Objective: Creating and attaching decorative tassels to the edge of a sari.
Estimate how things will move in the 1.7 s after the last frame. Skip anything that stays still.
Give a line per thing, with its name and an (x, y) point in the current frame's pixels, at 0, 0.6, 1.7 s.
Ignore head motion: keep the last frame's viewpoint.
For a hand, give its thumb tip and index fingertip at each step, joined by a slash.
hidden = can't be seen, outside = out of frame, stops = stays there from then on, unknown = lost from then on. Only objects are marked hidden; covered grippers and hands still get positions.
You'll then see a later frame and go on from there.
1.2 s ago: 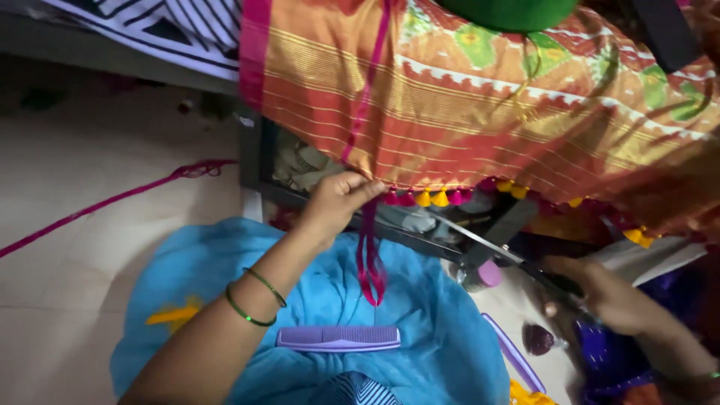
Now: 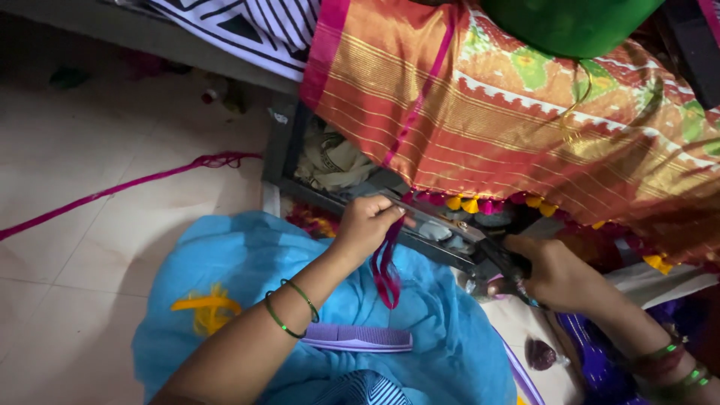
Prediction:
black-handled metal scissors: (481, 241) (476, 337) (418, 378)
short looped magenta thread bundle: (384, 266) (378, 262) (418, 261)
left hand: (402, 210)/(410, 217) (365, 203)/(373, 206) (423, 193)/(422, 198)
right hand: (504, 283)/(498, 249) (504, 382)/(498, 352) (460, 271)/(462, 261)

